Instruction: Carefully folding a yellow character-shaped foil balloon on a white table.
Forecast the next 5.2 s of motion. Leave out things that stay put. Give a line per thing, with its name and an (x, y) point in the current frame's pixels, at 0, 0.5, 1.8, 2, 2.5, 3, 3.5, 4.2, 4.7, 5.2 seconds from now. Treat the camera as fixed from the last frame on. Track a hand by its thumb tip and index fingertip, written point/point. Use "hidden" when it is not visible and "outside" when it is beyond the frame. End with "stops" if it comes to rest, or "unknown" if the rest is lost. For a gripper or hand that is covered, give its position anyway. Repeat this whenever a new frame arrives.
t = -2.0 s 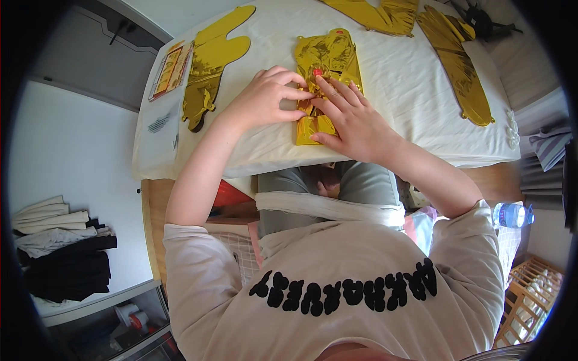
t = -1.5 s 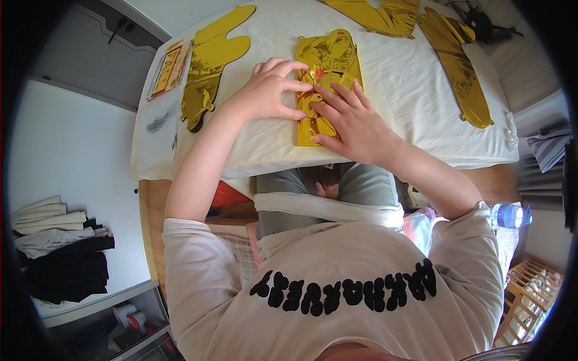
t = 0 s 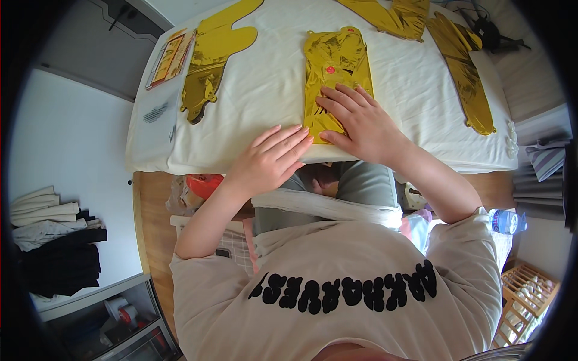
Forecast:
gold character-shaped foil balloon: (338, 85) (339, 83) (339, 81) (338, 82) (338, 84) (338, 96) (342, 101) (339, 109) stops
left hand: (298, 162)/(310, 139) (299, 153)/(310, 128) (315, 114)/(315, 72) (312, 111)/(311, 67) (313, 168)/(323, 110) (321, 163)/(328, 122) (314, 161)/(328, 126) (299, 160)/(328, 135) (302, 155)/(329, 135) (310, 156)/(332, 135)
right hand: (327, 133)/(322, 98) (328, 132)/(322, 97) (324, 134)/(322, 97) (324, 134)/(322, 98) (326, 138)/(325, 99) (334, 150)/(332, 100) (393, 145)/(384, 130) (377, 159)/(370, 120) (376, 156)/(365, 124) (375, 156)/(362, 124)

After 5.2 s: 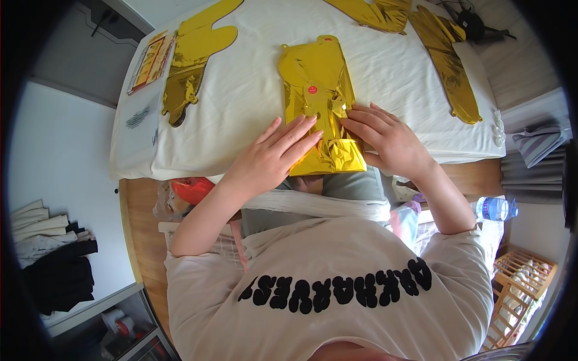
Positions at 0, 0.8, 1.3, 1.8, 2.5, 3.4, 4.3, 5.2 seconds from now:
gold character-shaped foil balloon: (321, 105) (320, 104) (320, 102) (320, 99) (319, 84) (321, 79) stops
left hand: (294, 154)/(316, 131) (297, 151)/(319, 127) (294, 143)/(319, 129) (296, 146)/(318, 119) (301, 109)/(296, 98) (297, 107)/(274, 72) (294, 101)/(276, 82) (340, 156)/(326, 104)
right hand: (360, 150)/(345, 118) (358, 138)/(346, 117) (355, 139)/(341, 121) (353, 134)/(343, 117) (351, 118)/(349, 100) (349, 97)/(358, 57) (347, 92)/(353, 52) (350, 94)/(358, 56)

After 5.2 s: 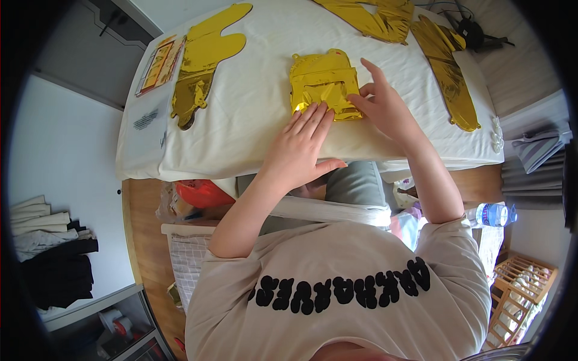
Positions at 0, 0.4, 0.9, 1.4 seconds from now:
right hand: (353, 102)/(360, 66) (364, 118)/(364, 85) (361, 133)/(357, 119) (376, 128)/(367, 111)

